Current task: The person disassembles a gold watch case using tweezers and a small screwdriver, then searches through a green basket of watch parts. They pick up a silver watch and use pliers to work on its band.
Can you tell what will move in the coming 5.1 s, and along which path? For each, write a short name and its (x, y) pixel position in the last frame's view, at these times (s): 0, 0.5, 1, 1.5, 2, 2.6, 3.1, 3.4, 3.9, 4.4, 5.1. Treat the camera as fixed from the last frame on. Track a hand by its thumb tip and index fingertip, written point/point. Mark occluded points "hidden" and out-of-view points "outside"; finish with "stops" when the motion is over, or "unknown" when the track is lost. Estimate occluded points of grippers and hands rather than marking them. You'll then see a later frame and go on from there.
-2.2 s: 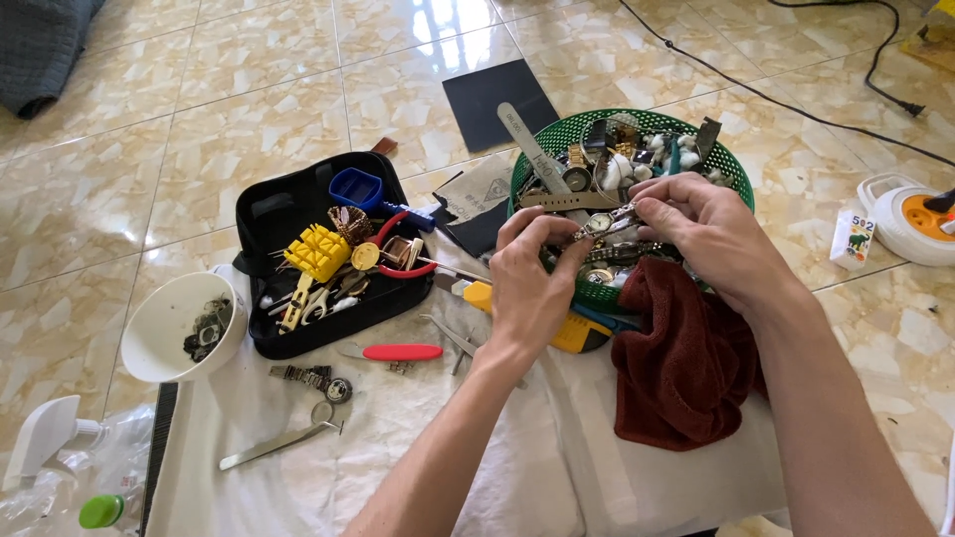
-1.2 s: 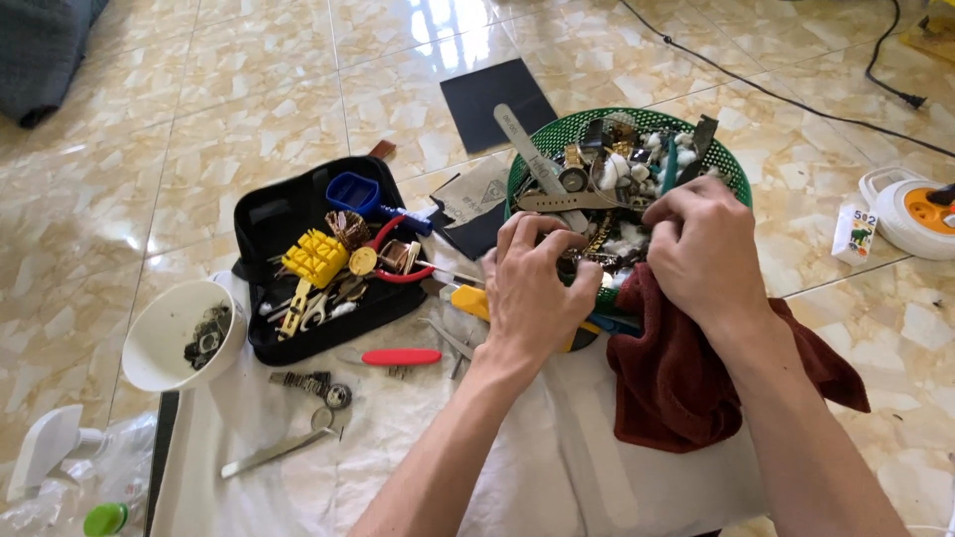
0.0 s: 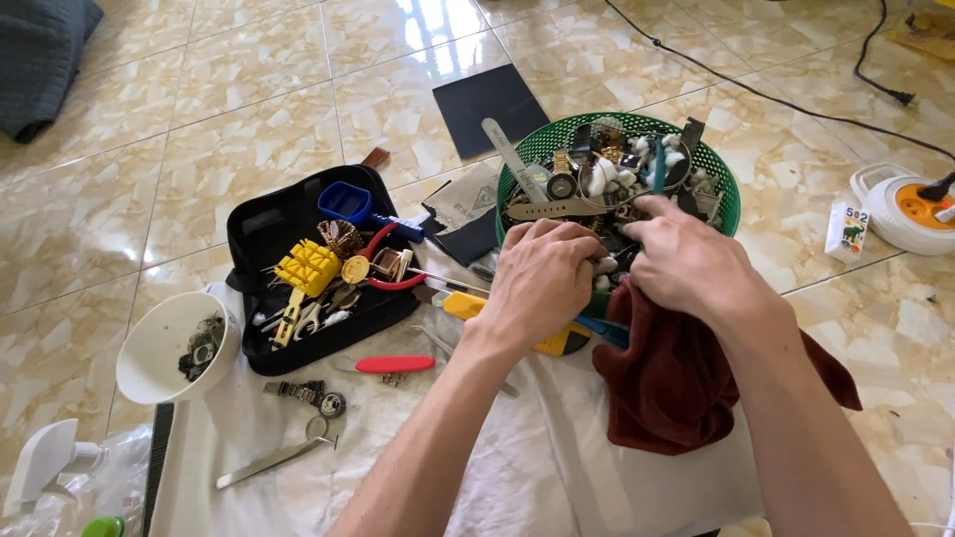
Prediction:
left hand: (589, 260)/(607, 255) (583, 256)/(606, 201) (592, 260)/(594, 236) (579, 261)/(586, 224) (616, 275)/(619, 247) (614, 237)/(657, 219) (604, 234)/(653, 223) (622, 246)/(628, 238) (608, 261)/(596, 231) (606, 266)/(612, 232) (614, 264)/(606, 240)
right hand: (655, 256)/(629, 249) (641, 259)/(600, 262) (668, 262)/(635, 283) (664, 259)/(651, 248) (654, 243)/(659, 233) (630, 254)/(637, 250) (610, 273)/(605, 270) (622, 286)/(635, 265) (659, 269)/(654, 255) (676, 266)/(645, 249) (632, 247)/(631, 243)

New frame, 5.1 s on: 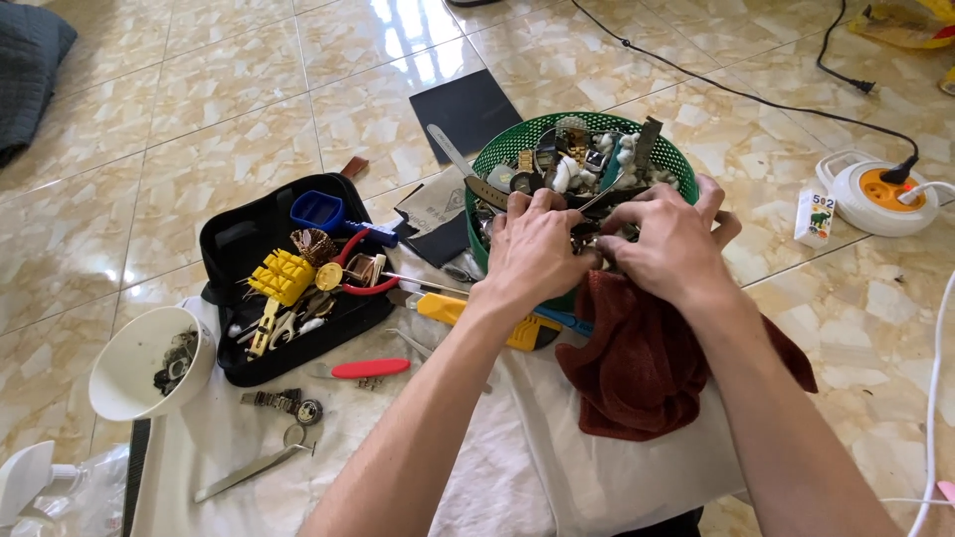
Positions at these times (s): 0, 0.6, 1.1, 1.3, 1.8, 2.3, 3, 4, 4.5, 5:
blue watch dial: hidden hidden (609, 239) (609, 237) (600, 231) (600, 227) (590, 229) (588, 230) (608, 245) (603, 240)
left hand: (587, 258)/(579, 235) (592, 239)/(585, 227) (620, 264)/(600, 227) (612, 268)/(594, 227) (604, 265)/(586, 222) (599, 258)/(595, 206) (594, 260)/(590, 204) (593, 258)/(579, 205) (600, 262)/(627, 224) (613, 264)/(595, 191)
right hand: (604, 241)/(604, 237) (616, 250)/(606, 228) (623, 240)/(610, 216) (628, 244)/(621, 202) (640, 238)/(632, 216) (626, 229)/(622, 232) (657, 245)/(639, 241) (646, 227)/(648, 226) (661, 244)/(641, 231) (651, 252)/(644, 215)

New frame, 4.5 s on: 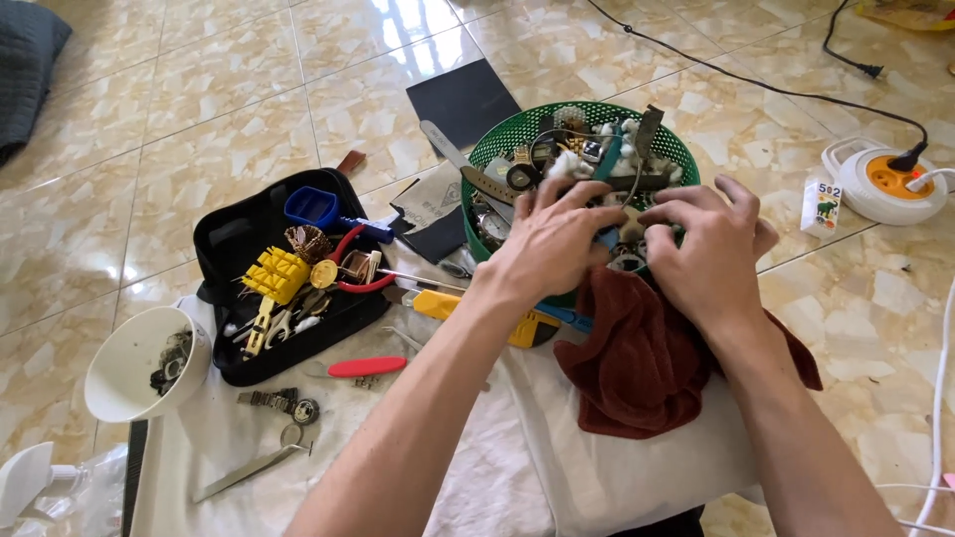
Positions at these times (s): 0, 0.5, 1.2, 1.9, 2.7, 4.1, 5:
gold watch case: hidden hidden hidden (636, 195) (637, 205) (600, 207) (474, 228)
left hand: (598, 254)/(625, 214) (611, 255)/(592, 181) (611, 263)/(593, 178) (613, 260)/(594, 178) (612, 264)/(586, 173) (619, 236)/(604, 165) (495, 243)/(472, 200)
right hand: (661, 234)/(640, 221) (651, 242)/(643, 205) (636, 236)/(637, 209) (636, 224)/(640, 222) (625, 233)/(631, 222) (621, 199)/(607, 189) (599, 211)/(595, 198)

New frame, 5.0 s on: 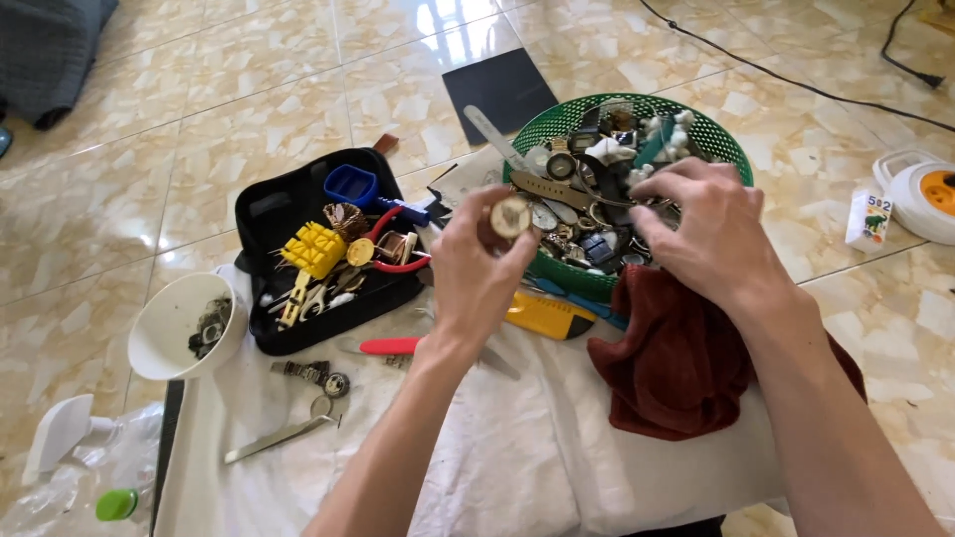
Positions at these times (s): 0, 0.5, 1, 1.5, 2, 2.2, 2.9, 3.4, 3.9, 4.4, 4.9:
gold watch case: (510, 218) (501, 259) (501, 261) (498, 260) (502, 260) (500, 259) (499, 261) (498, 257) (444, 290) (424, 312) (430, 304)
round silver case back: hidden hidden hidden hidden hidden hidden hidden hidden (601, 189) (453, 285) (436, 303)
left hand: (531, 234)/(511, 190) (515, 280)/(500, 234) (515, 280)/(500, 235) (512, 278)/(497, 233) (519, 282)/(503, 235) (518, 282)/(502, 235) (510, 278)/(498, 236) (511, 276)/(495, 233) (470, 310)/(436, 261) (443, 336)/(415, 270) (439, 319)/(430, 277)
right hand: (638, 209)/(633, 196) (632, 236)/(612, 210) (644, 194)/(638, 185) (634, 216)/(614, 208) (616, 235)/(605, 224) (580, 266)/(544, 206) (664, 265)/(598, 268) (597, 261)/(606, 257) (609, 179)/(614, 171) (464, 288)/(464, 267) (451, 306)/(452, 284)

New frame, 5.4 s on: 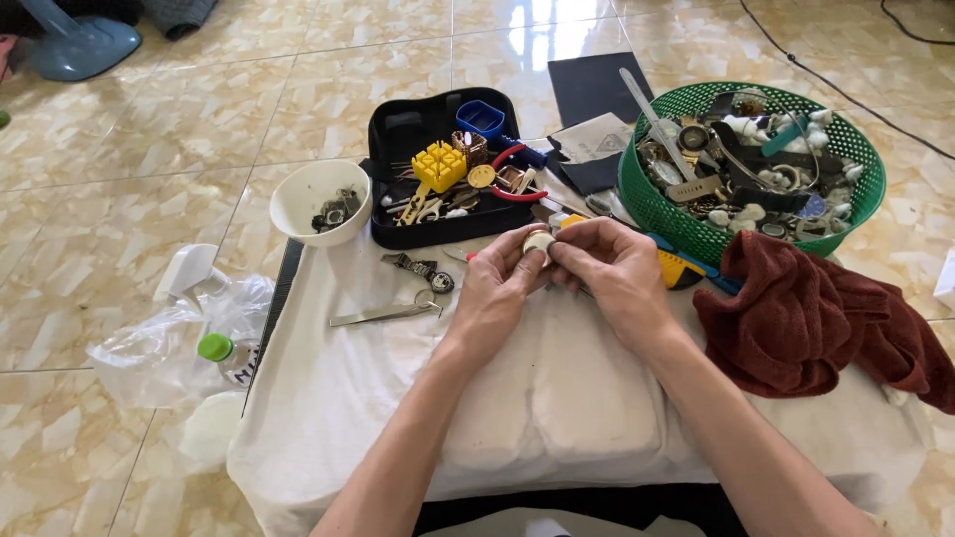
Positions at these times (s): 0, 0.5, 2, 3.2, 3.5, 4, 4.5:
gold watch case: (537, 246) (536, 243) (506, 233) (494, 252) (481, 249) (475, 243) (489, 242)
round silver case back: (539, 246) (537, 240) hidden (494, 252) (481, 249) (475, 243) (489, 242)
red-handled pliers: (506, 176) (506, 176) (506, 176) (502, 172) (515, 186) (532, 250) (555, 251)
left hand: (541, 249)/(545, 225) (534, 250)/(532, 237) (505, 240)/(500, 226) (497, 250)/(498, 236) (482, 244)/(484, 235) (460, 236)/(467, 233) (483, 239)/(484, 231)
right hand: (557, 252)/(558, 238) (557, 249)/(549, 240) (561, 246)/(549, 236) (514, 177)/(512, 170) (531, 196)/(531, 189) (546, 277)/(536, 213) (543, 264)/(535, 217)

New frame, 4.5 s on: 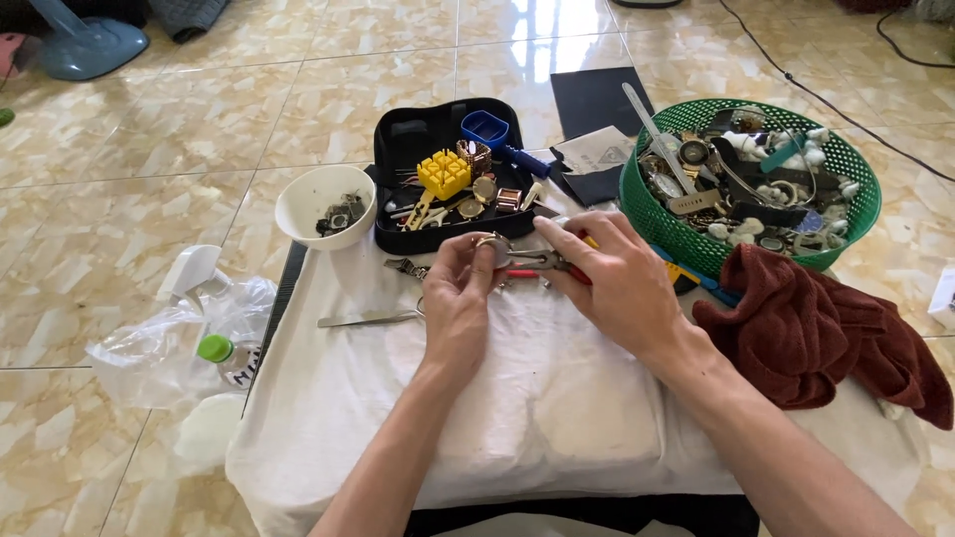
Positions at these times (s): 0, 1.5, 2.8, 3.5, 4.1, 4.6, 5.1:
gold watch case: (491, 251) (503, 259) stops
left hand: (485, 247)/(486, 239) (513, 266)/(507, 254) (511, 266)/(505, 248) (513, 265)/(517, 244) stops
right hand: (544, 273)/(537, 226) (558, 268)/(573, 239) (559, 268)/(575, 243) stops

